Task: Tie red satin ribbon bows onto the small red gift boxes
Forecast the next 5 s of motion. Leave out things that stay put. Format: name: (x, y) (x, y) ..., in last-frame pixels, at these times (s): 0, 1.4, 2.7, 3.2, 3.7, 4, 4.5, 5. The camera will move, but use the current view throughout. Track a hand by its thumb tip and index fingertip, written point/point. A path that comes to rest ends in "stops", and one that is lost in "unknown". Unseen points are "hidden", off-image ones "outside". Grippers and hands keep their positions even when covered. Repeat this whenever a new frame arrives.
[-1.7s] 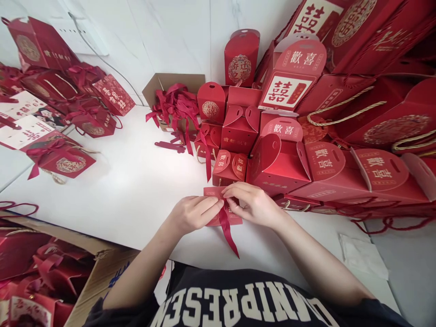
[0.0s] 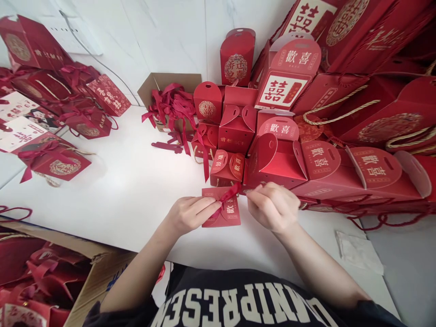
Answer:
red satin ribbon: (227, 196) (235, 204) (222, 211) (221, 211) (212, 203) (212, 205) (209, 210) (211, 206)
left hand: (212, 204)/(218, 205) (214, 207)/(222, 207) (211, 212)/(200, 221) (206, 215)/(197, 228) (200, 202)/(190, 212) (198, 209)/(191, 218) (190, 226)/(193, 222) (195, 216)/(193, 217)
right hand: (255, 194)/(244, 200) (246, 185)/(241, 215) (232, 206)/(244, 214) (232, 205)/(245, 215) (225, 201)/(239, 207) stops

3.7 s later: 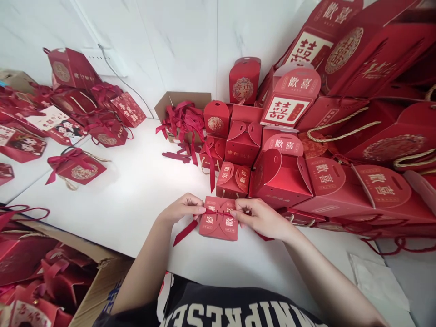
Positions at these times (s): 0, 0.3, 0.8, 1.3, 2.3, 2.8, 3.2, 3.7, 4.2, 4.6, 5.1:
left hand: (207, 211)/(196, 221) (204, 218)/(196, 227) (197, 234)/(200, 231) (202, 225)/(200, 226) (202, 234)/(195, 239) (215, 231)/(210, 236) (223, 213)/(221, 219) (222, 215)/(220, 213) (224, 221)/(221, 215) (222, 210)/(219, 208) (221, 210)/(213, 209)
right hand: (231, 211)/(245, 219) (231, 214)/(246, 219) (231, 213)/(246, 219) (232, 212)/(246, 219) (235, 209)/(245, 216) (235, 209)/(246, 215) (233, 209)/(243, 215) (238, 214)/(239, 222) (224, 212)/(215, 212) (224, 211)/(224, 203) (225, 212)/(225, 213)

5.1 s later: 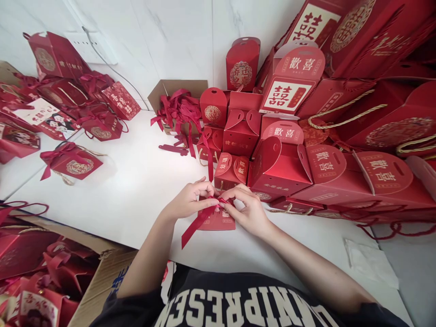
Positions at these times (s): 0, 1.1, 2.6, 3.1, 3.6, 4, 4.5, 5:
red satin ribbon: (213, 207) (213, 204) (225, 212) (224, 211) (225, 212) (223, 210) (223, 210) (217, 208)
left hand: (219, 201)/(211, 201) (213, 206)/(218, 203) (211, 208)/(220, 210) (212, 208)/(219, 214) (215, 213)/(218, 218) (212, 209)/(219, 212) (214, 213)/(220, 216) (213, 207)/(213, 205)

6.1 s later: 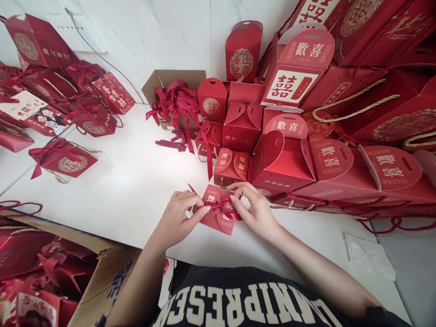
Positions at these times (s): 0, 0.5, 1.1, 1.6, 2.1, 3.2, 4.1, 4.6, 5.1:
small red gift box: (218, 210) (216, 208) (218, 223) (220, 213) (224, 210) (218, 210) stops
red satin ribbon: (219, 207) (213, 207) (226, 225) (221, 210) (221, 209) (220, 207) stops
left hand: (208, 206)/(200, 216) (202, 204)/(213, 200) (215, 222)/(221, 204) (219, 209)/(209, 213) (221, 201)/(211, 212) (222, 212)/(210, 208) (201, 203)/(203, 200) (204, 211)/(213, 207) (204, 209)/(218, 204)
right hand: (233, 197)/(236, 204) (233, 198)/(230, 196) (233, 216)/(240, 220) (238, 208)/(239, 209) (249, 227)/(243, 231) (230, 202)/(237, 210) (232, 199)/(238, 209) stops

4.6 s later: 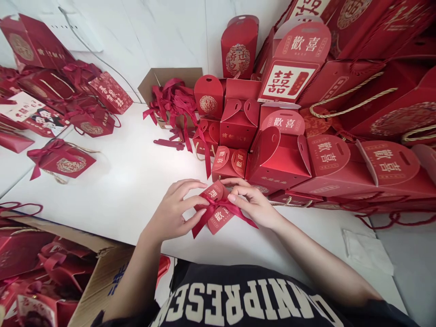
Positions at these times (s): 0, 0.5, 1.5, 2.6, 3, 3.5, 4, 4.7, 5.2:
left hand: (201, 209)/(210, 205) (201, 208)/(215, 203) (207, 196)/(198, 206) (215, 196)/(202, 204) (220, 207)/(204, 207) (217, 210)/(204, 208) (218, 211)/(210, 203) (215, 205)/(200, 207) (208, 193)/(198, 206)
right hand: (228, 197)/(234, 207) (228, 195)/(235, 206) (228, 205)/(226, 189) (243, 210)/(251, 228) (226, 199)/(225, 189) (223, 203)/(233, 209) (229, 197)/(237, 209) (231, 196)/(237, 207) (235, 211)/(245, 228)

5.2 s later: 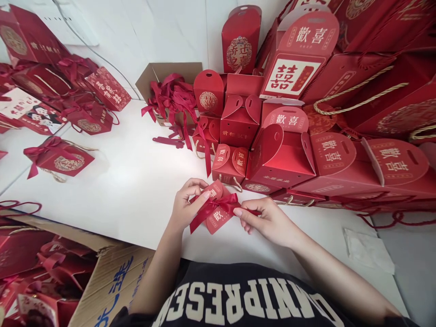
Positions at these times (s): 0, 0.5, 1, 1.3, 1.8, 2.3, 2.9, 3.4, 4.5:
left hand: (208, 192)/(198, 205) (209, 194)/(199, 205) (218, 204)/(199, 206) (215, 208)/(207, 195) (203, 219)/(200, 234) (201, 217)/(195, 231) (198, 205)/(201, 192) (209, 210)/(193, 209) (208, 196)/(190, 205)
right hand: (236, 211)/(245, 228) (241, 213)/(252, 230) (244, 216)/(249, 230) (253, 198)/(246, 196) (229, 206)/(235, 210) (230, 199)/(243, 209) (229, 199)/(240, 206) (227, 200)/(243, 207) (241, 208)/(261, 224)

